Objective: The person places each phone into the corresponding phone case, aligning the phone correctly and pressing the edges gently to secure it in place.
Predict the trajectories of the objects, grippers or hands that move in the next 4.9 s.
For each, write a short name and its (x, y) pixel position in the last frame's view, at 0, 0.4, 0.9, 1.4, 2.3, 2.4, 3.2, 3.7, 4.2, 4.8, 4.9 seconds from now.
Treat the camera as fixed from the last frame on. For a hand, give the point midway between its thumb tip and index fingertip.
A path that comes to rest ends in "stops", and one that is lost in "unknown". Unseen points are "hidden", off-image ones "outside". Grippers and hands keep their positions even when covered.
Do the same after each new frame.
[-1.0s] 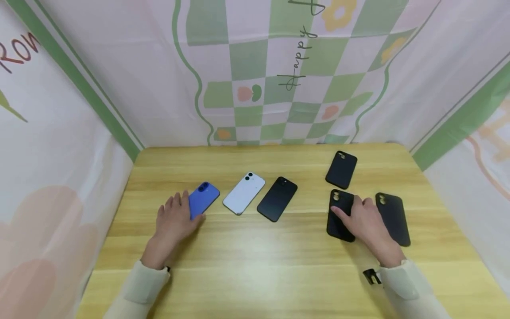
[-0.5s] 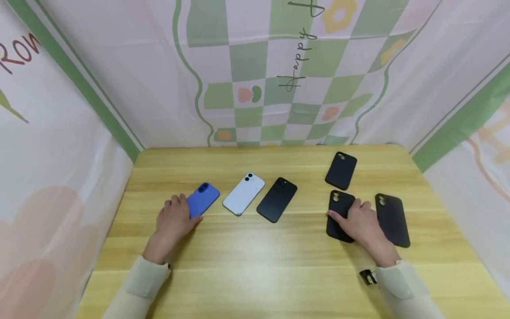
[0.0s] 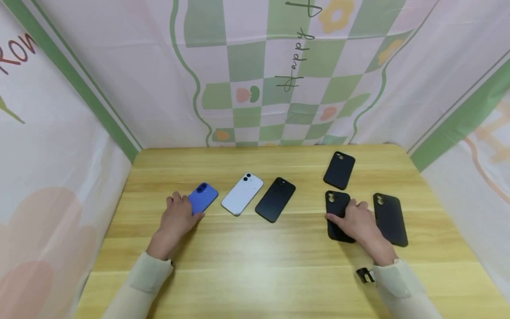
blue smartphone: (198, 201) (199, 201) (198, 205) (197, 209) (194, 201) (195, 199) (226, 199) (240, 200) (251, 202) (260, 207) (260, 207)
black phone case: (339, 216) (338, 221) (338, 220) (339, 218) (338, 211) (337, 209) (320, 187) (301, 178) (279, 182) (264, 189) (263, 189)
left hand: (204, 208) (205, 208) (204, 207) (206, 210) (204, 196) (206, 194) (236, 189) (251, 189) (259, 187) (260, 183) (261, 183)
right hand: (352, 209) (348, 215) (347, 212) (345, 216) (343, 205) (343, 205) (337, 187) (309, 177) (286, 175) (272, 180) (270, 182)

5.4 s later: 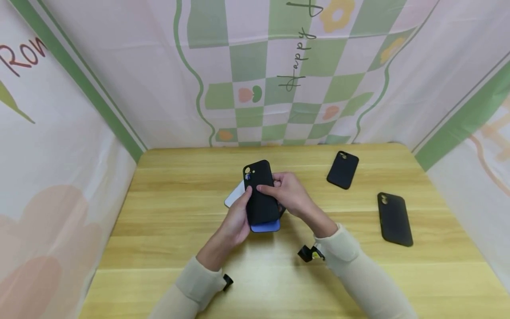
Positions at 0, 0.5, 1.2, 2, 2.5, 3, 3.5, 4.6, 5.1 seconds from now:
blue smartphone: (263, 206) (263, 202) (263, 205) (268, 210) (268, 210) stops
black phone case: (261, 192) (260, 196) (262, 202) (267, 207) (268, 209) (269, 211) stops
left hand: (267, 184) (267, 187) (269, 191) (276, 196) (278, 197) stops
right hand: (268, 187) (273, 186) (282, 170) (275, 178) (274, 177) (275, 177) (276, 179) (284, 183) (285, 183)

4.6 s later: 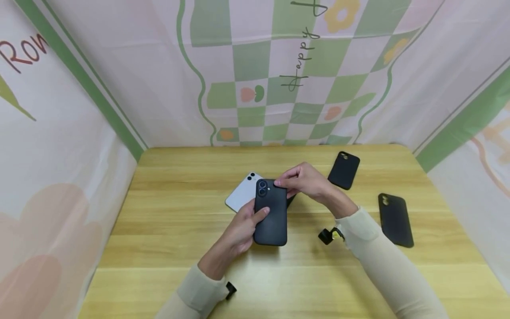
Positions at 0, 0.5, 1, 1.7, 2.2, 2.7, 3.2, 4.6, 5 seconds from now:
blue smartphone: (271, 213) (272, 214) (271, 212) (270, 209) (266, 202) (263, 197) (263, 200) (255, 195) (251, 192)
black phone case: (271, 213) (272, 214) (271, 212) (270, 209) (266, 202) (263, 197) (263, 200) (255, 195) (251, 192)
left hand: (280, 201) (281, 199) (281, 202) (276, 199) (272, 193) (268, 188) (268, 190) (263, 182) (259, 179)
right hand: (286, 184) (287, 184) (288, 183) (286, 181) (285, 188) (283, 194) (283, 198) (281, 205) (280, 204)

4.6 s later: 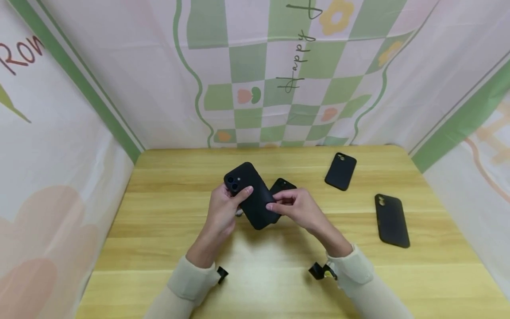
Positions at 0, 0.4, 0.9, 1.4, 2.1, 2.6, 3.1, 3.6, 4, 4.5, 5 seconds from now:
blue smartphone: (252, 196) (248, 193) (247, 193) (252, 195) (259, 205) (256, 192) (252, 190) stops
black phone case: (252, 196) (248, 193) (247, 193) (252, 195) (259, 205) (256, 192) (252, 190) stops
left hand: (260, 183) (255, 180) (254, 179) (256, 182) (261, 191) (253, 181) stops
right hand: (278, 206) (277, 205) (279, 204) (284, 205) (294, 205) (294, 201) (283, 200) (282, 202) (290, 206) (288, 205) (279, 204)

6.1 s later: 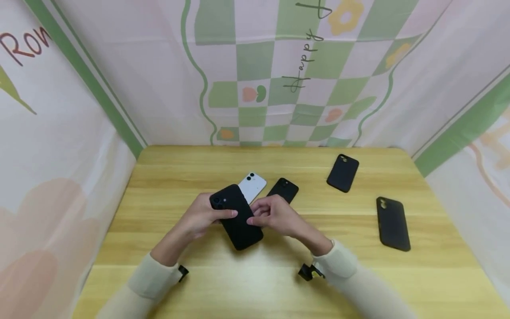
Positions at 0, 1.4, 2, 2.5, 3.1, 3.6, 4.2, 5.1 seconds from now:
blue smartphone: (236, 217) (235, 243) (236, 245) (236, 247) (237, 249) stops
black phone case: (236, 217) (235, 243) (236, 245) (236, 247) (237, 249) stops
left hand: (247, 210) (247, 230) (246, 230) (245, 229) (246, 229) (245, 230) (243, 221) (242, 193)
right hand: (259, 221) (255, 244) (257, 246) (257, 246) (259, 248) (260, 248) (268, 245) (374, 207)

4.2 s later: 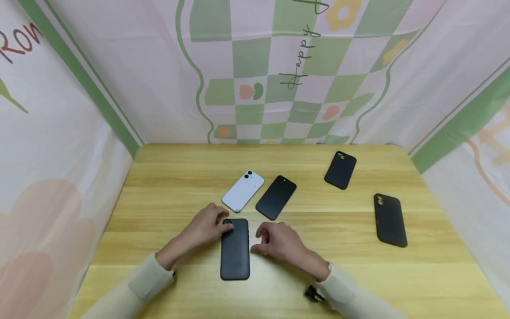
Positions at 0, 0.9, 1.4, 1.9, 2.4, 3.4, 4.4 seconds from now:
left hand: (241, 220) (240, 191) (250, 191) (254, 191) (254, 193) (252, 193) (252, 179)
right hand: (266, 243) (371, 204) (398, 213) (399, 216) (400, 214) (401, 209) (393, 205)

